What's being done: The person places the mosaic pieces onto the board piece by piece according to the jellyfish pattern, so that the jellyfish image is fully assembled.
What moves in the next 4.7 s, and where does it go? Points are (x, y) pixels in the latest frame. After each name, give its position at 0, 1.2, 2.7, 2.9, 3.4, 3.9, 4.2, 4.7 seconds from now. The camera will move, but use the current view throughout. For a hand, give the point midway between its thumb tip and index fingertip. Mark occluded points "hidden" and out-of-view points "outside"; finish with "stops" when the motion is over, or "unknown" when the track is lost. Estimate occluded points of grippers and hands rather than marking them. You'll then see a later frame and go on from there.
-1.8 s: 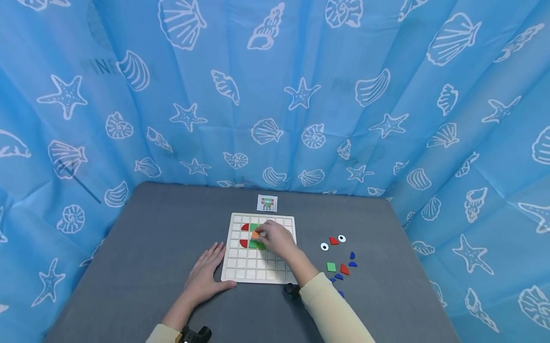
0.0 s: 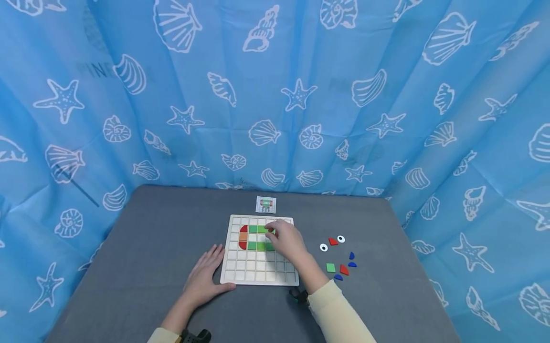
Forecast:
round white eye tile: (340, 239) (341, 239) (312, 229) (303, 228) (284, 230) (272, 236) stops
right hand: (270, 231) (342, 239) (316, 229) (307, 228) (287, 231) (275, 237) (274, 237) (284, 240)

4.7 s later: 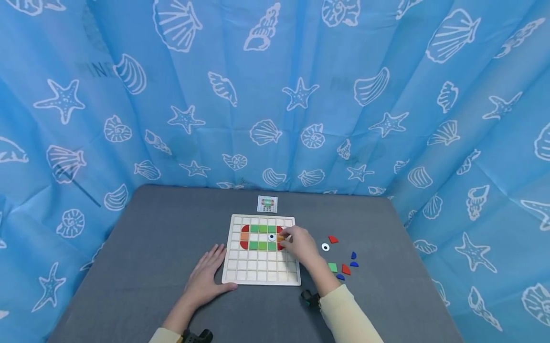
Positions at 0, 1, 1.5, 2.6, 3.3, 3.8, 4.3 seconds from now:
round white eye tile: (325, 247) (326, 247) (326, 247) (286, 235) (257, 235) stops
right hand: (285, 240) (327, 247) (329, 249) (289, 236) (261, 236) stops

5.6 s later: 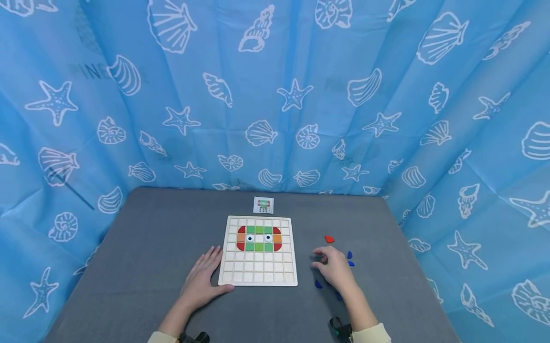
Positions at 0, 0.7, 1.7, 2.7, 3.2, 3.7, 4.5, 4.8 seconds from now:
green square tile: hidden (328, 265) (299, 251) (260, 251) (259, 256) stops
right hand: (317, 259) (332, 268) (304, 253) (265, 253) (262, 258) (278, 254) (333, 263) (345, 269)

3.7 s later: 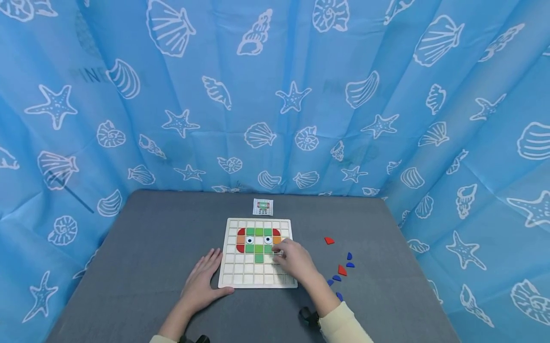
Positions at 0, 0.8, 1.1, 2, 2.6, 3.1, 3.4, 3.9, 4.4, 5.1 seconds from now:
red quarter-circle tile: (342, 271) (342, 270) (342, 270) (338, 268) (333, 260) (305, 252) (282, 253) (270, 257) stops
right hand: (278, 256) (333, 264) (345, 271) (341, 270) (336, 263) (307, 255) (285, 255) (271, 260) (270, 259) (303, 245)

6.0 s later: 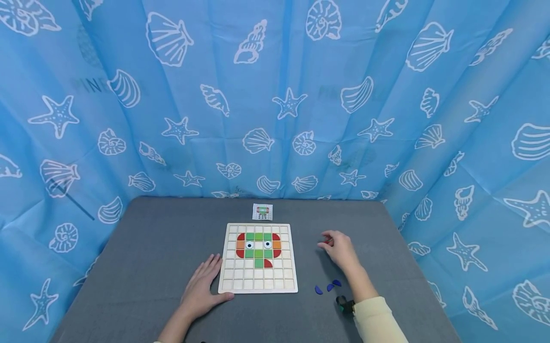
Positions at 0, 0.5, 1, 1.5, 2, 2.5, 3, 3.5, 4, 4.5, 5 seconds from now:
red quarter-circle tile: (328, 244) (328, 243) (328, 244) (311, 239) (284, 248) (260, 255) (249, 263) stops
right hand: (326, 240) (332, 245) (333, 247) (316, 242) (289, 250) (266, 257) (254, 265) (254, 264) (254, 265) (252, 266) (256, 260)

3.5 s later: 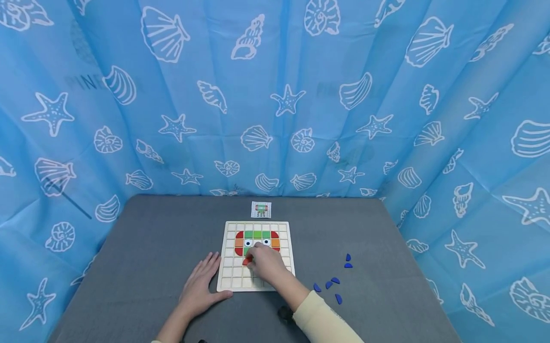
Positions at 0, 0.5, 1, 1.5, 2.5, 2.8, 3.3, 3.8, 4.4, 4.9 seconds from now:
blue semicircle tile: (348, 257) (348, 257) (348, 257) (348, 257) (348, 255) (349, 254) (342, 254) (335, 255) (329, 254) (303, 253)
right hand: (252, 263) (252, 263) (250, 264) (255, 258) (322, 251) (344, 252) (346, 256) (340, 258) (332, 257) (307, 254)

